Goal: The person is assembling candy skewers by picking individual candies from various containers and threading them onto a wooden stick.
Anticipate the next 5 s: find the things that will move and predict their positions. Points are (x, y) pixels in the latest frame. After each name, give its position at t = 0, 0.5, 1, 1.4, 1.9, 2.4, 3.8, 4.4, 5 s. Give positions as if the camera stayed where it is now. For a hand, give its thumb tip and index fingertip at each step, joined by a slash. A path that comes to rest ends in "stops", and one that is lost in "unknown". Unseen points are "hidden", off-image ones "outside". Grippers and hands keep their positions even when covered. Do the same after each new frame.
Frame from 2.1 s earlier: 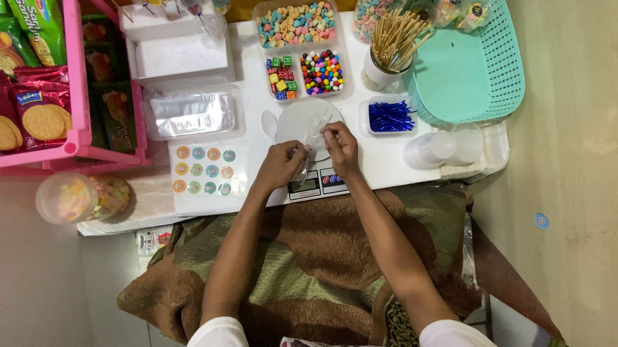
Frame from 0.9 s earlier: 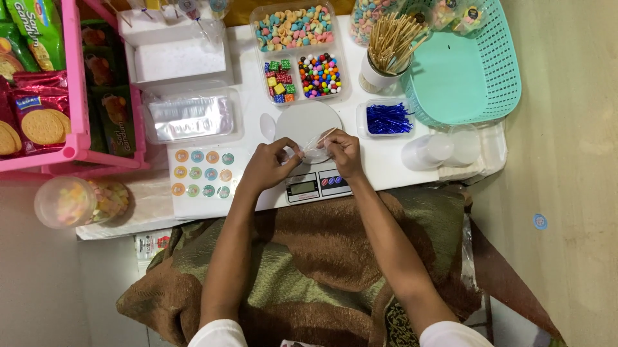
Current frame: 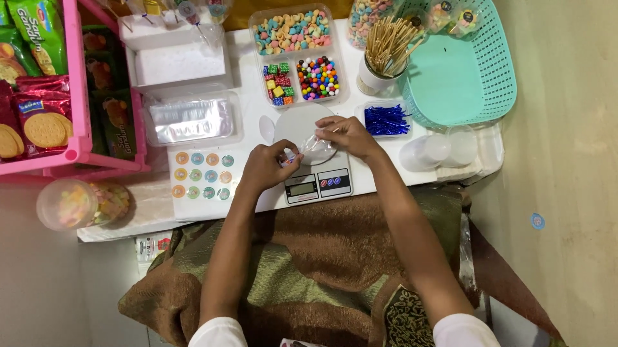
left hand: (301, 159)/(295, 154) (311, 154)/(305, 154) (311, 152)/(304, 152) (311, 151)/(302, 151) (299, 146)/(298, 149) (303, 148)/(300, 149) (310, 153)/(301, 151) (307, 154)/(300, 153) (306, 162)/(299, 158)
right hand: (318, 135)/(317, 137) (310, 137)/(318, 135) (309, 128)/(318, 132) (308, 131)/(312, 134) (314, 147)/(315, 141) (315, 143)/(318, 143) (316, 154)/(315, 145) stops

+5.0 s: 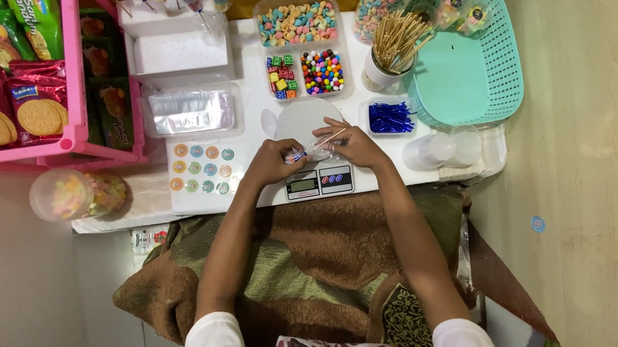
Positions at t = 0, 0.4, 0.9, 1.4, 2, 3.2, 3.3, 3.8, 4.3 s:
candy skewer in clear plastic bag: (308, 151) (309, 151) (306, 149) (301, 133) stops
left hand: (308, 159)/(302, 153) (307, 161)/(301, 154) (304, 158)/(300, 152) (287, 128)/(283, 126) (297, 133)/(296, 137) (305, 138)/(298, 138) (306, 138)/(299, 139) (304, 137)/(298, 141) (301, 136)/(294, 140)
right hand: (322, 148)/(316, 145) (320, 150)/(320, 142) (327, 134)/(322, 141) (327, 144)/(325, 142) (311, 145)/(313, 143) stops

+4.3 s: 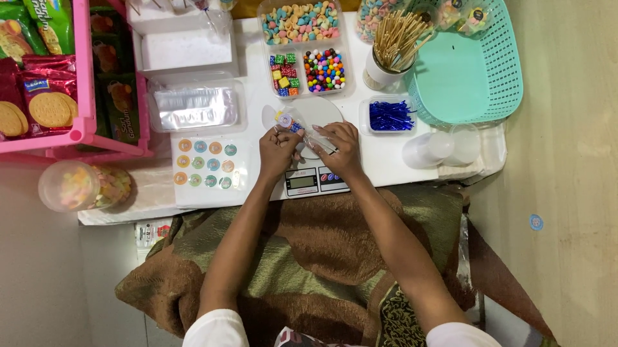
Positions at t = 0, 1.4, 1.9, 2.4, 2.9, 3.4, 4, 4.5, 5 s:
left hand: (302, 132)/(296, 136) (305, 132)/(299, 135) (293, 126)/(290, 132) (287, 122)/(284, 129) (297, 127)/(292, 134) (302, 127)/(296, 135) stops
right hand: (311, 144)/(315, 130) (308, 146)/(315, 132) (316, 138)/(326, 132) (311, 146)/(324, 134) (308, 147)/(313, 137) (309, 142)/(312, 144) (308, 145)/(310, 143) (307, 147)/(312, 141) (309, 145)/(314, 139)

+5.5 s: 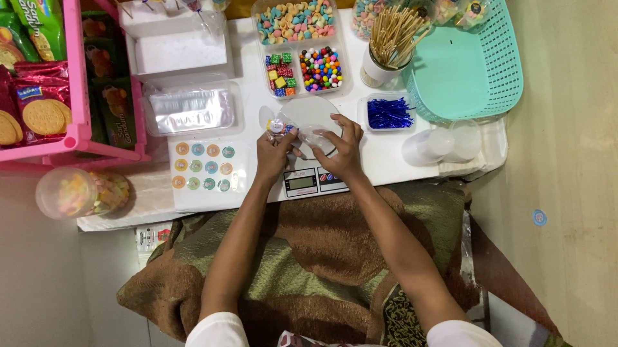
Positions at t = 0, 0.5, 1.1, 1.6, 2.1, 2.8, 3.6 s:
candy skewer in clear plastic bag: (299, 133) (295, 128) (296, 129) (296, 127) (296, 127) (292, 120) (289, 125)
left hand: (297, 128)/(291, 136) (288, 123)/(287, 131) (290, 124)/(289, 132) (288, 125)/(287, 133) (283, 124)/(284, 132) (282, 122)/(288, 118) (286, 123)/(283, 132)
right hand: (311, 143)/(316, 134) (311, 143)/(316, 135) (308, 142)/(311, 136) (330, 131)/(337, 136) (330, 129)/(333, 133) (310, 146)/(316, 150) (319, 175)/(318, 148)

